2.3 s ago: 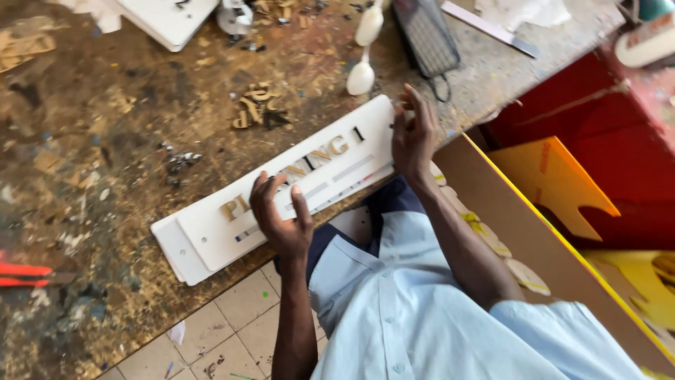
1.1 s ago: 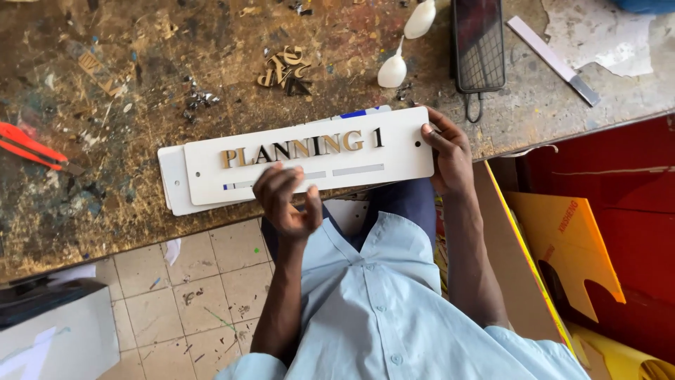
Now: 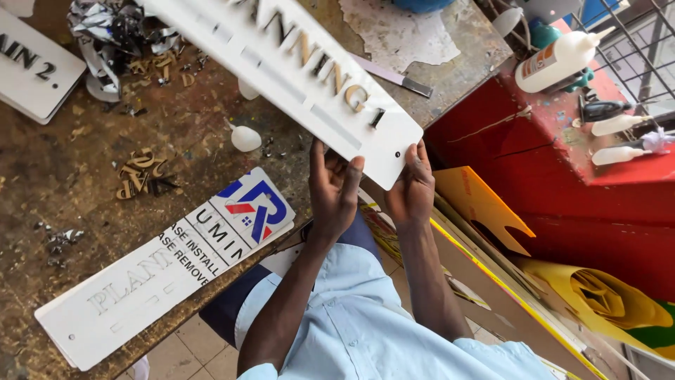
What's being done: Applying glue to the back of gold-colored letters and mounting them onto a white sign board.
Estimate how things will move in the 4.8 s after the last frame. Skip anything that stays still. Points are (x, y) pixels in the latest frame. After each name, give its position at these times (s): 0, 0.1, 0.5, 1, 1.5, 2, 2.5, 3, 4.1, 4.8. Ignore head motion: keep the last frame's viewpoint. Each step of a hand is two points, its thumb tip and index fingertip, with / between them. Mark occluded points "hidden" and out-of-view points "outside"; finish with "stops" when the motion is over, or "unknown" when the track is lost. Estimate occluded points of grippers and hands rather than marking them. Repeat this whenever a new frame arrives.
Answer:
white sign with raised gold letters PLANNING 1: (290, 65) (326, 53) (360, 41) (362, 43) (357, 48) (335, 66) stops
white sign board with outlined PLANNING 2: (167, 268) (167, 268) (167, 268) (167, 268) (167, 268) (167, 268) (152, 257) (148, 278) (162, 272) (162, 272)
left hand: (357, 160)/(326, 124) (363, 149)/(327, 112) (376, 151)/(352, 117) (379, 157)/(360, 126) (374, 173)/(355, 142) (341, 212)/(334, 182) (224, 229)/(218, 207) (242, 188)/(238, 176) (243, 182)/(242, 177) (240, 182)/(239, 175)
right hand: (412, 147)/(408, 129) (417, 146)/(417, 128) (419, 140)/(424, 126) (410, 140)/(419, 131) (392, 147)/(397, 158) (356, 168)/(368, 176) (272, 166)/(269, 156) (245, 175)/(244, 173) (250, 176)/(248, 176) (250, 175)/(247, 176)

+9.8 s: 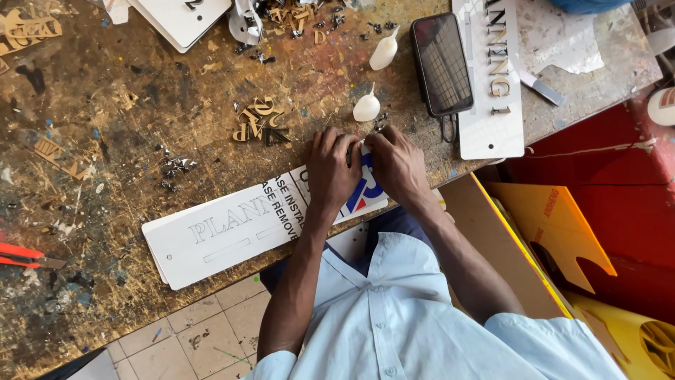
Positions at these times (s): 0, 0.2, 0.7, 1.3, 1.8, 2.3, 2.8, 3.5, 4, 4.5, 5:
printed protective film: (299, 196) (299, 196) (309, 195) (317, 197) (329, 195) (320, 187) (279, 192) (243, 221) (247, 223) (144, 253) (203, 232)
left hand: (357, 141)/(356, 144) (359, 144)/(360, 143) (358, 153)/(363, 149) (343, 143)/(354, 146) (287, 151)/(324, 136) (328, 183)/(320, 154) (257, 173)/(275, 180) (263, 224)/(226, 205) (239, 210)/(239, 209) (97, 255)/(108, 247) (215, 237)/(201, 235)
right hand: (374, 146)/(367, 148) (375, 151)/(368, 154) (377, 154)/(374, 140) (364, 163)/(362, 165) (324, 163)/(324, 171) (321, 163)/(316, 167) (309, 184)/(295, 166) (305, 187)/(284, 178) (264, 198)/(240, 196) (270, 201)/(245, 200) (227, 218)/(207, 215)

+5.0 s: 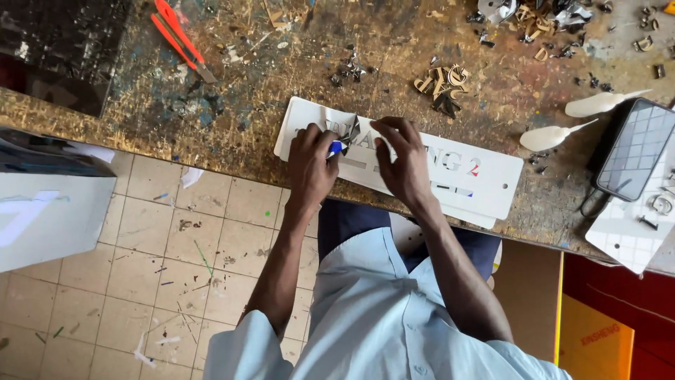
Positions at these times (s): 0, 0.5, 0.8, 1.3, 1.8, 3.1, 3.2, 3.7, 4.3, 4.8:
printed protective film: (340, 137) (288, 132) (244, 122) (391, 160) (382, 117) (397, 13) stops
left hand: (345, 148)/(338, 138) (264, 112)/(274, 122) (178, 112)/(228, 92) (392, 142)/(412, 124) (287, 134)/(301, 108) (326, 129)/(321, 103) (326, 130)/(321, 103) (325, 129)/(322, 105) (332, 126)/(333, 120) (317, 121)/(321, 121)
right hand: (380, 139)/(369, 124) (346, 151)/(331, 137) (346, 151)/(335, 131) (390, 170)/(381, 159) (376, 141)/(371, 135) (342, 115)/(334, 120) stops

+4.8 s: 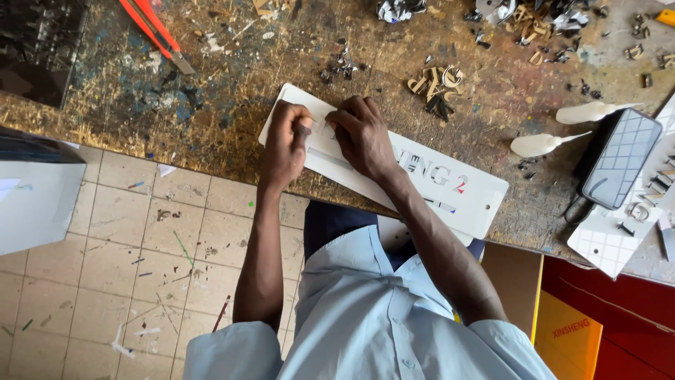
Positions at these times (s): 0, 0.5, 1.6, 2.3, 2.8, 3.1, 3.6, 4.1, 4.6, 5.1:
left hand: (308, 121)/(312, 121) (310, 119)/(313, 120) (321, 120)/(322, 123) (311, 119)/(318, 122) (317, 117)/(321, 119) (319, 116)/(321, 113) (322, 117)/(332, 116) (335, 129)/(341, 123) (347, 137)/(347, 129) (345, 114)/(355, 108)
right hand: (333, 119)/(330, 121) (333, 121)/(330, 125) (343, 119)/(338, 123) (346, 122)/(338, 125) (348, 122)/(341, 127) (348, 122)/(342, 126) (343, 123)/(343, 127) (342, 125)/(345, 128) (351, 118)/(352, 121) (372, 131)/(366, 134)

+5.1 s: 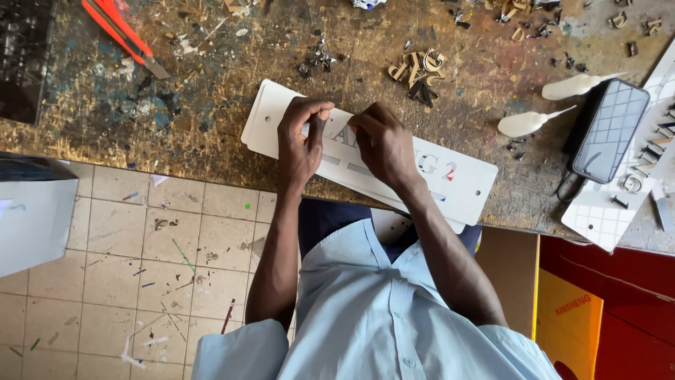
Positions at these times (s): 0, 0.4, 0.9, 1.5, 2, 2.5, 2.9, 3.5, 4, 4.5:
left hand: (325, 107)/(334, 100) (329, 109)/(335, 103) (332, 115)/(335, 97) (331, 112)/(337, 104) (331, 113)/(339, 105) (333, 113)/(340, 106) (331, 112)/(339, 105) (332, 113)/(340, 106) (349, 131)/(355, 127) (331, 135)/(333, 138)
right hand: (356, 122)/(350, 125) (353, 127)/(347, 131) (354, 127)/(347, 132) (354, 127)/(348, 131) (352, 130)/(348, 134) (350, 131)/(345, 135) (349, 133)/(346, 136) (345, 130)/(347, 134) (362, 121)/(360, 124) (364, 123)/(361, 126)

